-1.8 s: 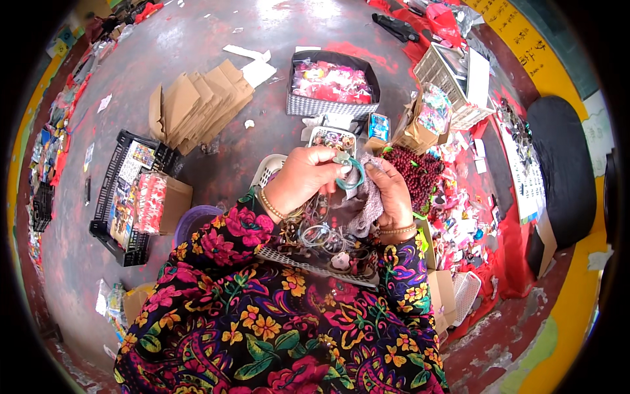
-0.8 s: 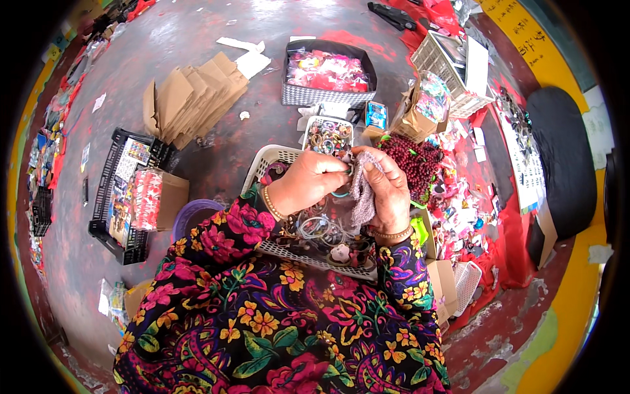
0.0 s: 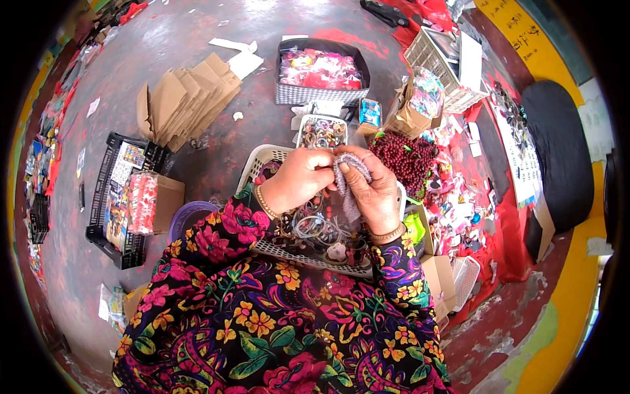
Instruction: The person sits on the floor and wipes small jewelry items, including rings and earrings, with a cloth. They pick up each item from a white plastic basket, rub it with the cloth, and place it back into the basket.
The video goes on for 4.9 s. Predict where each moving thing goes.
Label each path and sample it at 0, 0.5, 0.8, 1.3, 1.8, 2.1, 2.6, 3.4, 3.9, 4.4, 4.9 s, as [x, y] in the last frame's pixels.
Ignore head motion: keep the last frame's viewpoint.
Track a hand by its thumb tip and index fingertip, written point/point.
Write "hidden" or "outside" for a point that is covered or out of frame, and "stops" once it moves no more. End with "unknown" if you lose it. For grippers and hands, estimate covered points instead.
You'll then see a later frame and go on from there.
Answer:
mauve cleaning cloth: [349, 185] [360, 190] [344, 184] [368, 192] [315, 234] [317, 237] [391, 208] [329, 160] [364, 172] [393, 183] [399, 184]
teal hair tie: [334, 177] [346, 173] [345, 175] [343, 178] [337, 96] hidden hidden hidden hidden hidden hidden
left hand: [332, 174]/[339, 176] [336, 176]/[343, 176] [330, 176]/[332, 185] [331, 176]/[346, 171] [334, 94]/[339, 92] [337, 93]/[339, 86] [347, 117]/[356, 120] [303, 118]/[305, 122] [408, 159]/[400, 149] [347, 246]/[358, 236] [310, 175]/[321, 170]
right hand: [345, 167]/[343, 150] [375, 152]/[363, 149] [339, 169]/[341, 154] [384, 157]/[372, 156] [306, 223]/[308, 217] [308, 225]/[310, 219] [441, 169]/[423, 156] [386, 171]/[379, 151] [337, 188]/[332, 181] [375, 176]/[377, 160] [373, 180]/[380, 162]

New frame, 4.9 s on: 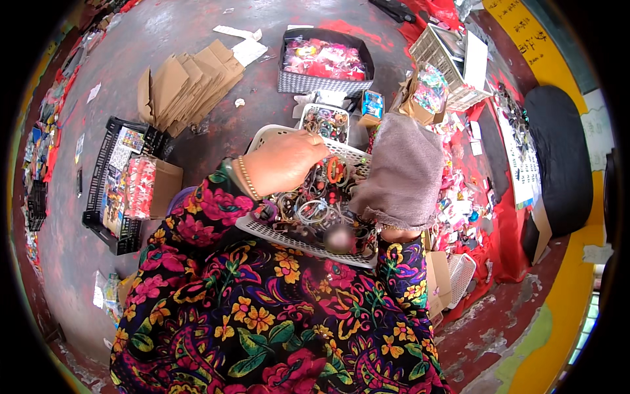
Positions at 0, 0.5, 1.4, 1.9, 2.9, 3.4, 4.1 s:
mauve cleaning cloth: [402, 172] [394, 177] [357, 192] [363, 194] [365, 192] [366, 200] [362, 201]
black hair tie with red flower: hidden [318, 147] hidden hidden [338, 175] [343, 182] hidden
left hand: [312, 161]/[323, 156] [304, 150]/[315, 147] [330, 179]/[336, 179] [343, 183]/[350, 179] [335, 183]/[339, 174] [339, 190]/[347, 180] [327, 162]/[342, 159]
right hand: [375, 167]/[383, 149] [372, 168]/[375, 139] [328, 189]/[325, 153] [340, 183]/[340, 159] [334, 181]/[337, 159] [342, 183]/[352, 157] [338, 178]/[329, 154]

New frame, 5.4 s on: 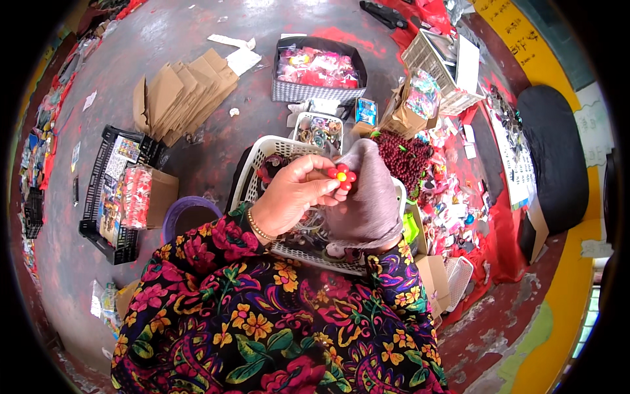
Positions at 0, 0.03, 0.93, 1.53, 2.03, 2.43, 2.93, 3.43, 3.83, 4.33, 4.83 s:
mauve cleaning cloth: [366, 197] [369, 194] [376, 204] [380, 203] [382, 210] [384, 209] [381, 209] [376, 205] [371, 204] [369, 208] [362, 210]
black hair tie with red flower: [342, 176] [341, 176] [369, 174] [373, 167] [371, 177] [382, 178] [366, 175] [344, 176] [333, 174] [336, 187] [319, 179]
brown hair tie with amber ornament: hidden hidden [342, 192] [334, 173] [327, 175] [335, 179] [341, 193] hidden hidden hidden hidden
left hand: [330, 178]/[336, 175] [330, 178]/[337, 174] [336, 189]/[346, 182] [315, 174]/[324, 154] [301, 161]/[309, 143] [302, 158]/[314, 149] [324, 181]/[336, 170] [334, 185]/[337, 177] [330, 182]/[330, 177] [335, 194]/[338, 190] [335, 195]/[337, 186]
right hand: [336, 186]/[346, 167] [336, 185]/[348, 168] [347, 184]/[368, 153] [356, 183]/[388, 151] [357, 183]/[369, 170] [367, 179]/[375, 172] [361, 179]/[366, 165] [341, 191]/[355, 161] [340, 195]/[351, 168] [340, 195]/[344, 170] [335, 199]/[334, 176]

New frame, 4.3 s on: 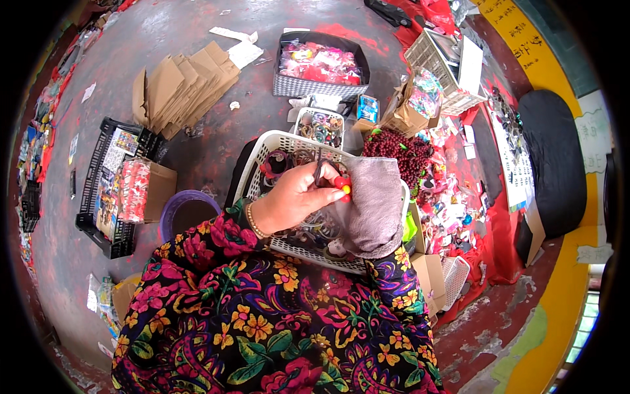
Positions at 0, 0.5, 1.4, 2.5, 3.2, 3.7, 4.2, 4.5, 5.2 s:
mauve cleaning cloth: [372, 207] [365, 209] [365, 213] [352, 223] [377, 206] [379, 210] [382, 207] [384, 201] [379, 206]
black hair tie with red flower: [340, 184] [322, 176] [332, 168] [332, 81] hidden hidden hidden hidden hidden
brown hair tie with amber ornament: hidden hidden hidden hidden [349, 165] [362, 174] [360, 176] [351, 169] [354, 177]
left hand: [338, 192]/[341, 188] [338, 193]/[340, 183] [324, 181]/[328, 180] [331, 71]/[337, 78] [321, 124]/[327, 147] [350, 176]/[357, 163] [351, 183]/[356, 179] [346, 173]/[351, 174] [347, 170]/[348, 181]
right hand: [343, 193]/[348, 168] [337, 196]/[337, 173] [340, 190]/[335, 174] [321, 211]/[322, 194] [349, 177]/[362, 154] [344, 200]/[368, 170] [347, 200]/[375, 172] [362, 186]/[376, 165] [357, 191]/[360, 172]

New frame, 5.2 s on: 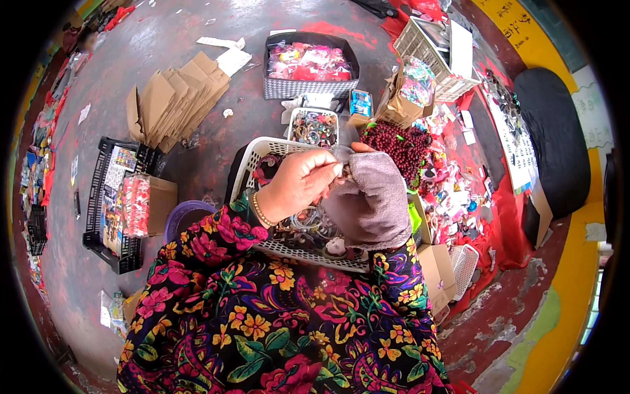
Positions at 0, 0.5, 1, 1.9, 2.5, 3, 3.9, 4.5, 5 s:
brown hair tie with amber ornament: [344, 172] [347, 174] [341, 181] [353, 189] [345, 186] [345, 178] [340, 170] [345, 176] [344, 176]
left hand: [336, 166]/[338, 178] [341, 181]/[341, 178] [338, 173]/[339, 173] [338, 192]/[337, 191] [340, 195]/[342, 185] [335, 177]/[340, 168] [335, 179]/[331, 177] stops
right hand: [348, 186]/[349, 167] [351, 185]/[351, 161] [340, 194]/[345, 169] [338, 199]/[353, 162] [342, 198]/[350, 170] [352, 188]/[368, 162] [338, 195]/[345, 168] [343, 194]/[350, 170] [340, 193]/[347, 176]

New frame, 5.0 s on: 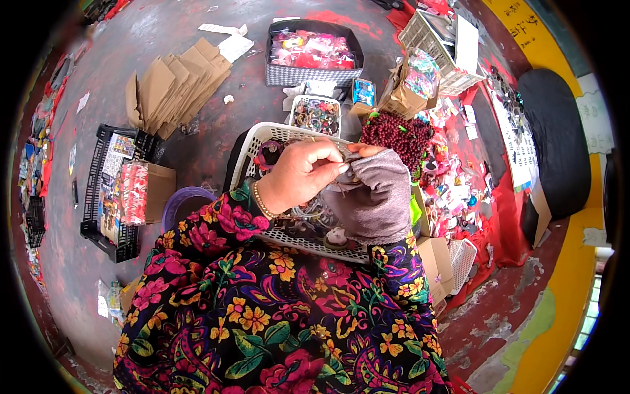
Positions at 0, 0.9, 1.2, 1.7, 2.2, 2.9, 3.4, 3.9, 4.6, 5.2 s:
brown hair tie with amber ornament: [348, 164] [340, 156] [350, 164] [322, 77] hidden hidden hidden hidden hidden hidden
purple hair tie with orange charm: hidden hidden hidden [271, 155] [271, 155] [271, 155] [271, 159] [286, 140] [335, 171] [343, 169]
left hand: [341, 167]/[336, 167] [327, 146]/[331, 155] [333, 156]/[332, 164] [328, 64]/[324, 71] [313, 100]/[308, 100] [270, 152]/[272, 145] [258, 173]/[263, 168] [269, 127]/[292, 124] [336, 177]/[340, 180] [348, 183]/[348, 173]
right hand: [343, 181]/[351, 163] [346, 182]/[345, 156] [351, 181]/[366, 156] [359, 182]/[376, 160] [340, 186]/[376, 151] [334, 194]/[368, 151] [345, 185]/[359, 169] [352, 175]/[358, 162] [337, 181]/[334, 161] [340, 181]/[346, 154]

